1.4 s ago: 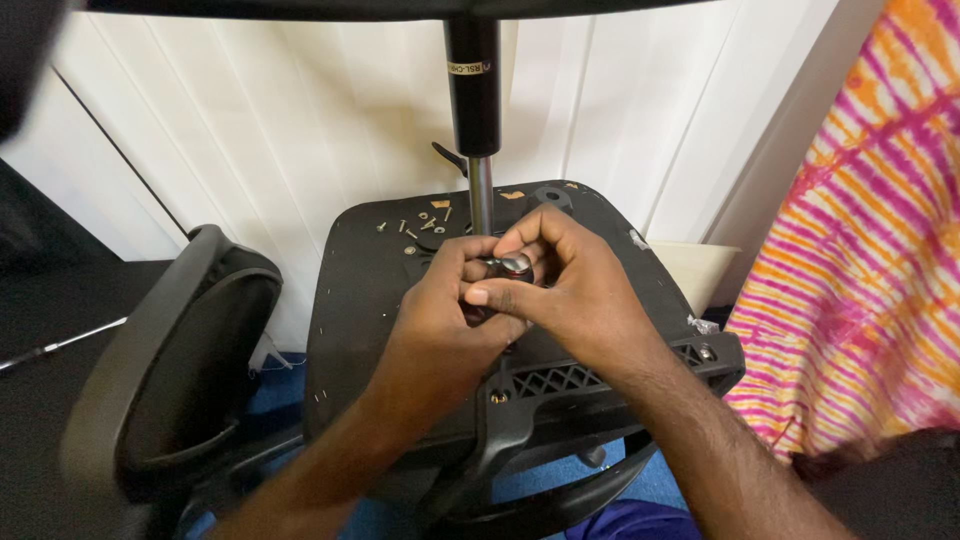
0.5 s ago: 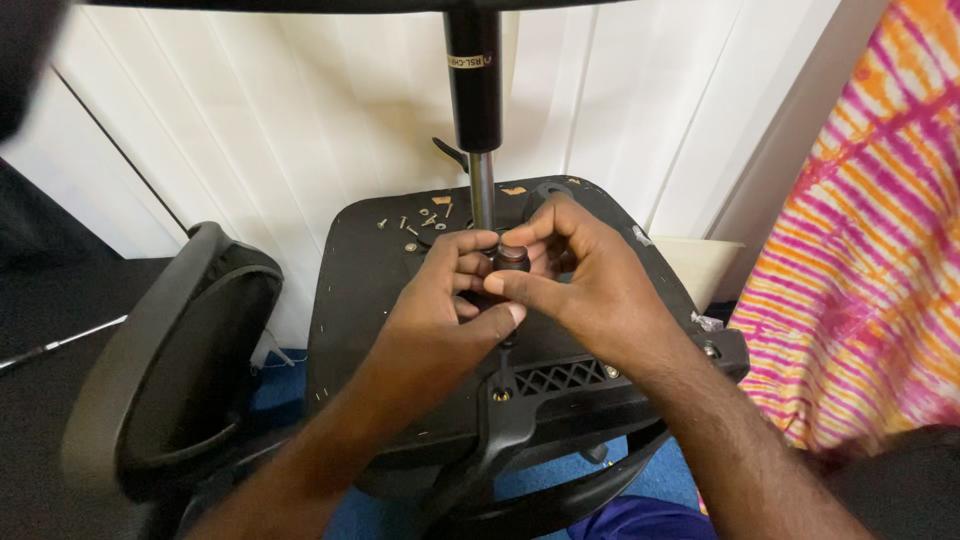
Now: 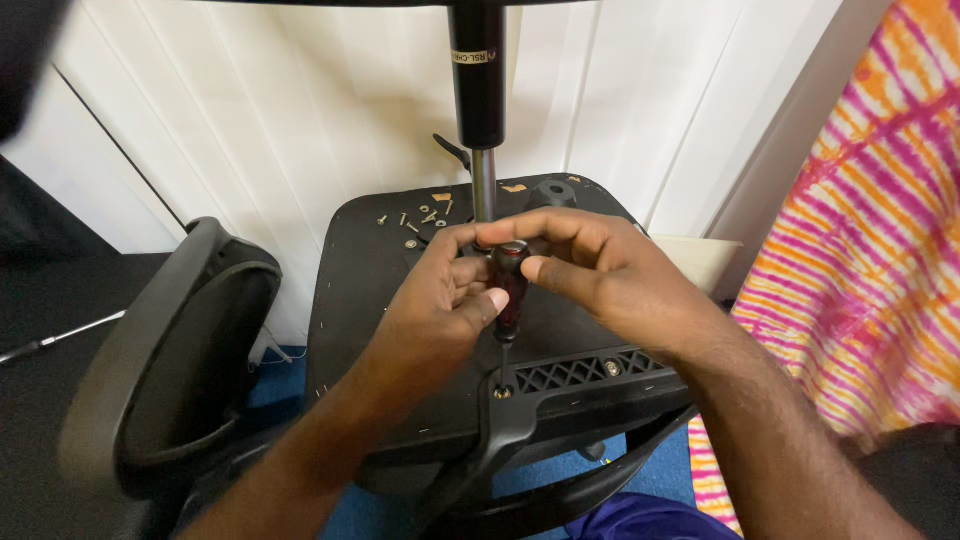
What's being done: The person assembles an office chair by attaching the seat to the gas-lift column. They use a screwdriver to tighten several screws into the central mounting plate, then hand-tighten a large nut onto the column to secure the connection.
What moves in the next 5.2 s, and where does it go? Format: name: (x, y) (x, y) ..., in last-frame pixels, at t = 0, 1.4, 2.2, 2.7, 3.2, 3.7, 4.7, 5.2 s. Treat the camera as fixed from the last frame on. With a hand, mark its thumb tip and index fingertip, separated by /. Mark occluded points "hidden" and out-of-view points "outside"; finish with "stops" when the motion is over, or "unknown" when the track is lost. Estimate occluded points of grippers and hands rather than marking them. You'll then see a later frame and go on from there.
red and black screwdriver: (509, 306) (520, 306) (516, 309) (517, 276) (515, 309) (519, 271) (520, 273) (515, 296)
left hand: (503, 294)/(499, 236) (518, 322)/(512, 245) (507, 306)/(521, 247) (541, 311)/(508, 230) (512, 309)/(520, 239) (539, 312)/(499, 227) (542, 315)/(501, 230) (515, 303)/(502, 231)
right hand: (522, 268)/(484, 242) (517, 276)/(503, 243) (536, 278)/(492, 250) (498, 290)/(523, 258) (529, 278)/(487, 246) (501, 276)/(523, 249) (509, 283)/(526, 256) (531, 275)/(500, 246)

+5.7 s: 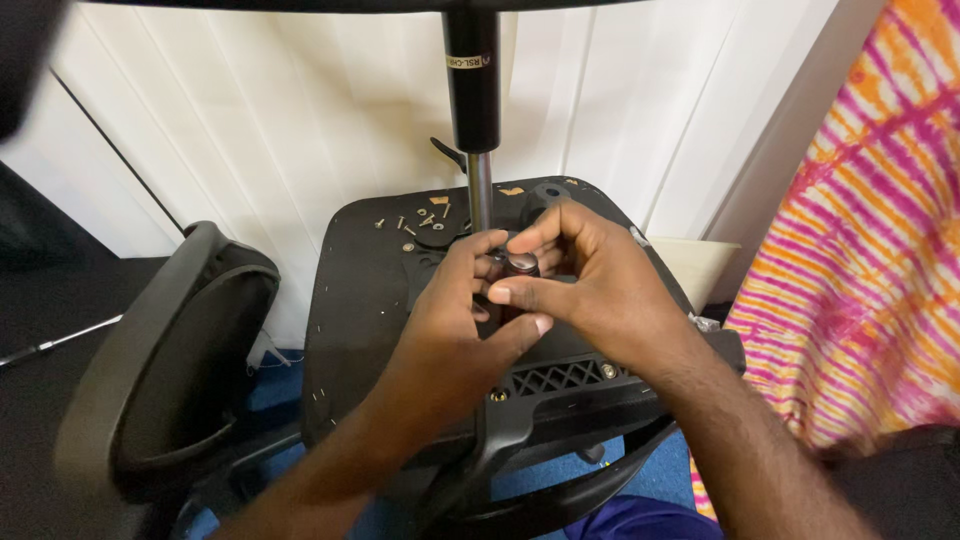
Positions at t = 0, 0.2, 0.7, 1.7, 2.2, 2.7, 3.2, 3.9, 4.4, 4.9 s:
red and black screwdriver: (516, 276) (514, 276) (509, 310) (509, 313) (517, 280) (510, 312) (510, 279) (507, 302) (510, 277) (510, 313)
left hand: (538, 324)/(503, 238) (534, 308)/(499, 227) (506, 309)/(508, 236) (510, 306)/(508, 248) (531, 316)/(499, 238) (501, 309)/(497, 243) (535, 313)/(505, 232) (508, 318)/(512, 248) (523, 310)/(492, 235) (498, 316)/(504, 245)
right hand: (510, 284)/(517, 259) (499, 290)/(513, 259) (527, 280)/(495, 254) (531, 285)/(496, 254) (500, 297)/(521, 268) (527, 288)/(494, 256) (491, 289)/(506, 257) (515, 283)/(488, 256) (490, 292)/(513, 263) (527, 285)/(493, 254)

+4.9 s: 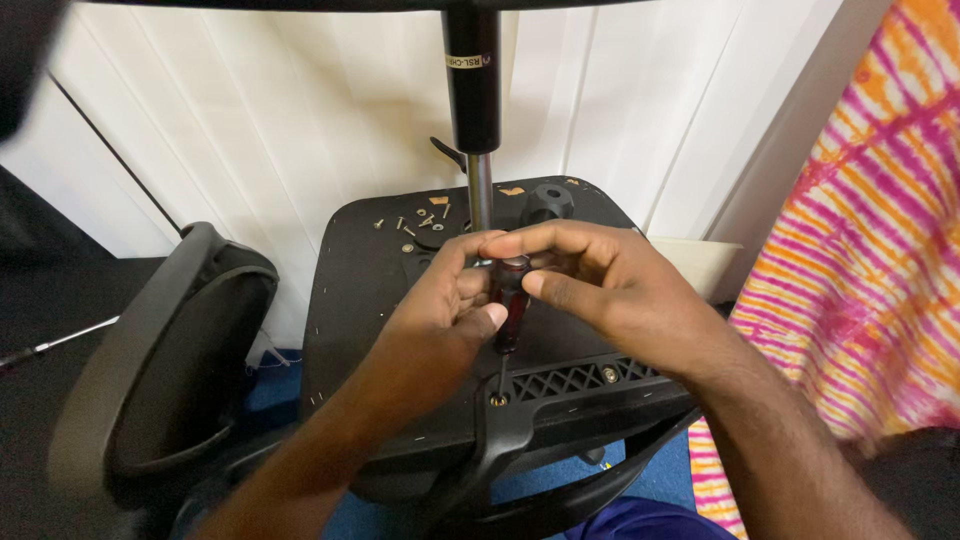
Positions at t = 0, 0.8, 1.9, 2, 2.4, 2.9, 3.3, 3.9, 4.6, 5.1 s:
red and black screwdriver: (510, 312) (507, 312) (537, 304) (549, 298) (672, 267) (657, 303) (651, 331) (649, 398) (579, 457) (546, 474)
black office chair with gas-lift column: (482, 282) (482, 282) (482, 282) (482, 282) (482, 282) (482, 282) (497, 291) (494, 295) (477, 303) (480, 305)
left hand: (498, 315)/(504, 244) (506, 307)/(489, 231) (492, 386)/(494, 361) (495, 385)/(500, 367) (545, 431)/(520, 356) (529, 449)/(521, 358) (461, 450)/(479, 362) (439, 454)/(463, 364) (360, 432)/(400, 355) (349, 402)/(377, 348)
right hand: (527, 284)/(493, 253) (524, 287)/(493, 252) (544, 268)/(550, 235) (571, 255)/(579, 224) (757, 250)/(740, 264) (715, 281)/(712, 286) (712, 276)/(703, 281) (634, 315)/(616, 332) (548, 364)/(534, 383) (518, 379)/(501, 401)

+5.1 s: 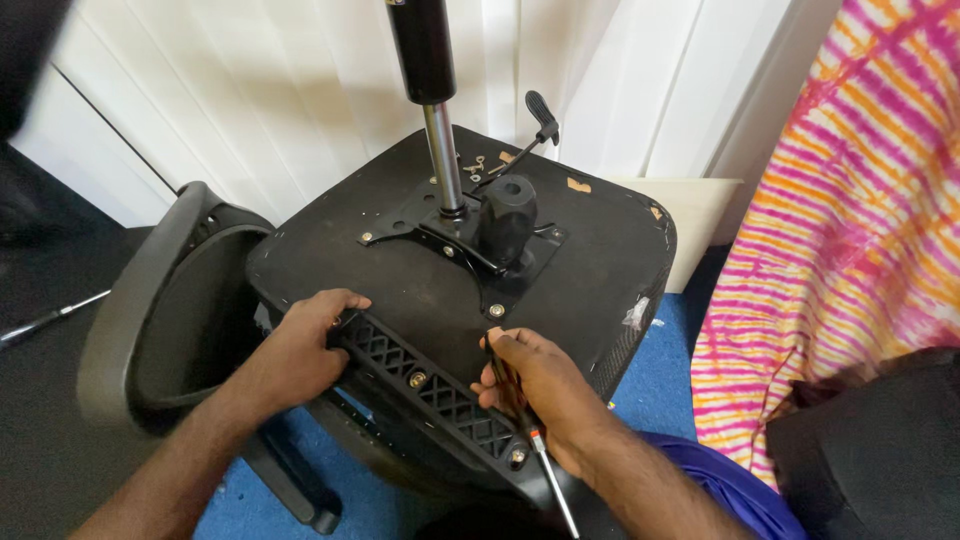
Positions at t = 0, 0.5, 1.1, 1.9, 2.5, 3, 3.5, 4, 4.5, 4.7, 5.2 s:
red and black screwdriver: (526, 420) (611, 336) (657, 51) (657, 24) (653, 172) (666, 248) (670, 215) (681, 143) (642, 109) (627, 96) (593, 66)
black office chair with gas-lift column: (458, 255) (466, 251) (467, 253) (474, 263) (494, 253) (471, 260) (477, 258) (457, 261) (453, 273) stops
left hand: (339, 353)/(365, 301) (374, 368)/(387, 313) (382, 382)/(395, 326) (338, 377)/(377, 321) (314, 297)/(360, 270) (305, 285)/(331, 243) (352, 267)/(347, 230) (335, 258)/(339, 226) (334, 258)/(344, 230) stops
right hand: (501, 330)/(484, 351) (573, 248)/(563, 268) outside outside (621, 134)/(607, 91) (622, 193)/(651, 150) (623, 154)/(644, 143) (641, 87)/(652, 36) outside outside (544, 41)/(535, 35)

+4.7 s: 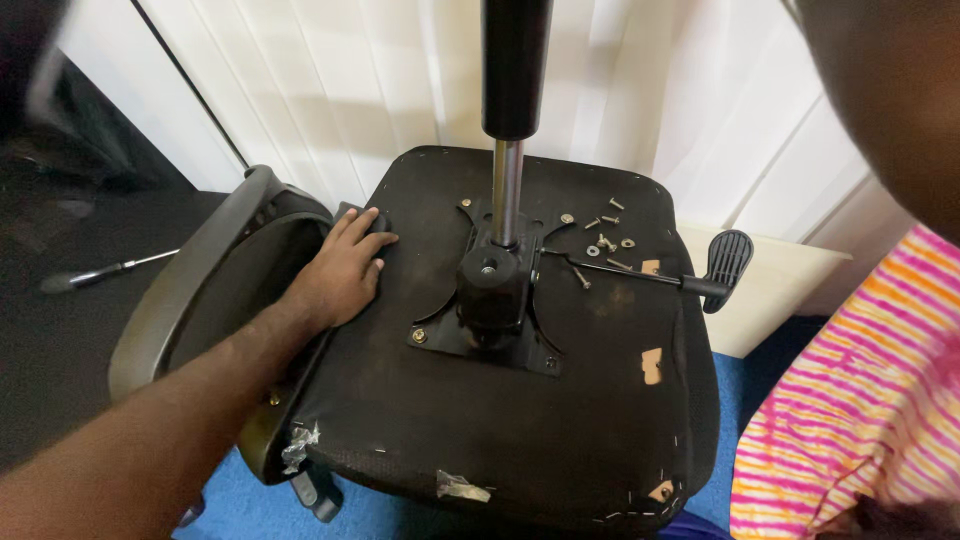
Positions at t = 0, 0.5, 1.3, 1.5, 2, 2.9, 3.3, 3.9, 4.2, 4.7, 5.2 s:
red and black screwdriver: (719, 139) (684, 99) (675, 199) (688, 197) (784, 327) (694, 332) (744, 317) (744, 301) (665, 228) (629, 222) (614, 221)
left hand: (379, 265)/(392, 237) (383, 261)/(397, 235) (392, 252)/(369, 219) (390, 246)/(364, 218) (420, 233)/(416, 244) (578, 336)/(593, 327) (569, 369)/(578, 352) (598, 430)/(573, 418) (614, 412)/(575, 404) (651, 380)/(628, 347) (594, 354)/(590, 325)
right hand: (698, 13)/outside (634, 67)/(624, 58) (619, 162)/(605, 124) (669, 141)/(672, 101) (780, 280)/(815, 271) (653, 338)/(651, 328) (698, 311)/(713, 286) (698, 291)/(707, 287) (639, 240)/(646, 242) (610, 260)/(642, 246) (608, 251)/(624, 243)

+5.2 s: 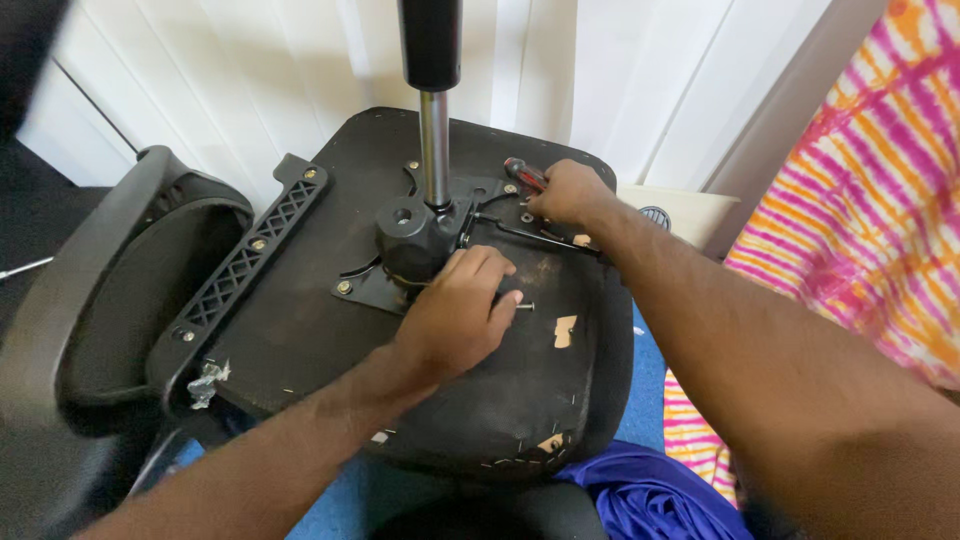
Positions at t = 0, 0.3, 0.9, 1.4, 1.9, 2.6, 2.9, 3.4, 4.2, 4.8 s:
red and black screwdriver: (535, 181) (518, 204) (558, 193) (548, 270) (548, 231) (546, 209) (550, 164) (493, 277) (470, 298) (470, 298)
short silver screw: hidden hidden hidden hidden hidden hidden (531, 195) (475, 307) hidden hidden
left hand: (516, 300)/(511, 273) (509, 292)/(508, 259) (547, 277)/(531, 232) (490, 293)/(504, 291) (472, 290)/(485, 287) (447, 319)/(442, 296) (451, 317)/(447, 300) (450, 323)/(451, 311) (458, 332)/(455, 313) (456, 330)/(456, 308)
right hand: (532, 210)/(547, 202) (517, 228)/(527, 228) (544, 216)/(553, 233) (536, 287)/(541, 302) (544, 252)/(557, 240) (557, 232)/(574, 221) (541, 202)/(561, 191) (483, 309)/(490, 299) (472, 322)/(486, 306) (467, 324)/(480, 311)

